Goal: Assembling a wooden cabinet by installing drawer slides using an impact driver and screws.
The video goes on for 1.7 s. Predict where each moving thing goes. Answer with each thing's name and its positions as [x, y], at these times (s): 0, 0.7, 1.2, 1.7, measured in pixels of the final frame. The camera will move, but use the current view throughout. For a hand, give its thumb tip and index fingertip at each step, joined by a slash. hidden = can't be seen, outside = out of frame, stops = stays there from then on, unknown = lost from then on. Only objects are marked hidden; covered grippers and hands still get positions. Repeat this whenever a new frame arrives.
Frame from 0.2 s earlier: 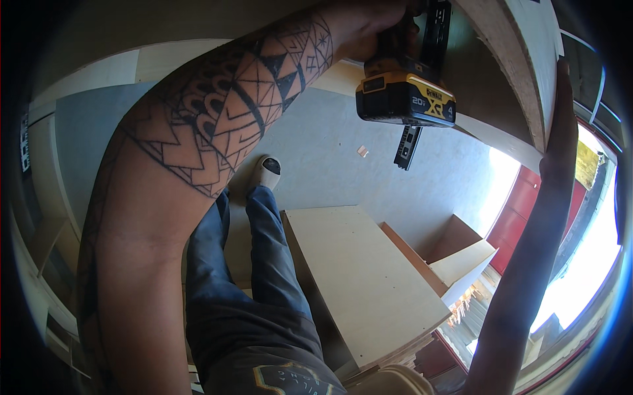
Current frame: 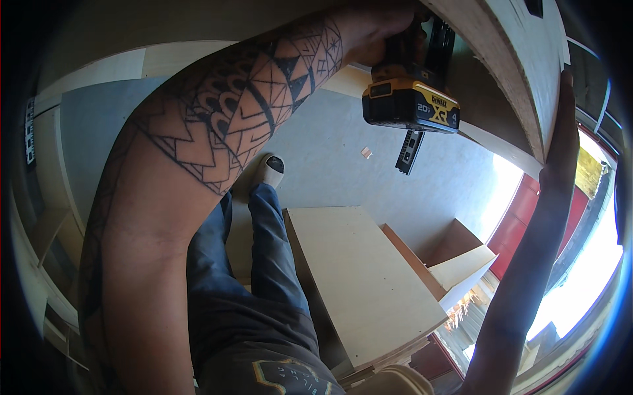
DeWalt cordless impact driver: [408, 77] [402, 104] [230, 226] hidden
left hand: [385, 99]/[385, 113] [392, 104]/[392, 121] [253, 224]/[256, 199] unknown
right hand: [570, 87]/[561, 74] [562, 80]/[541, 78] [531, 66]/[520, 66] [522, 60]/[511, 68]

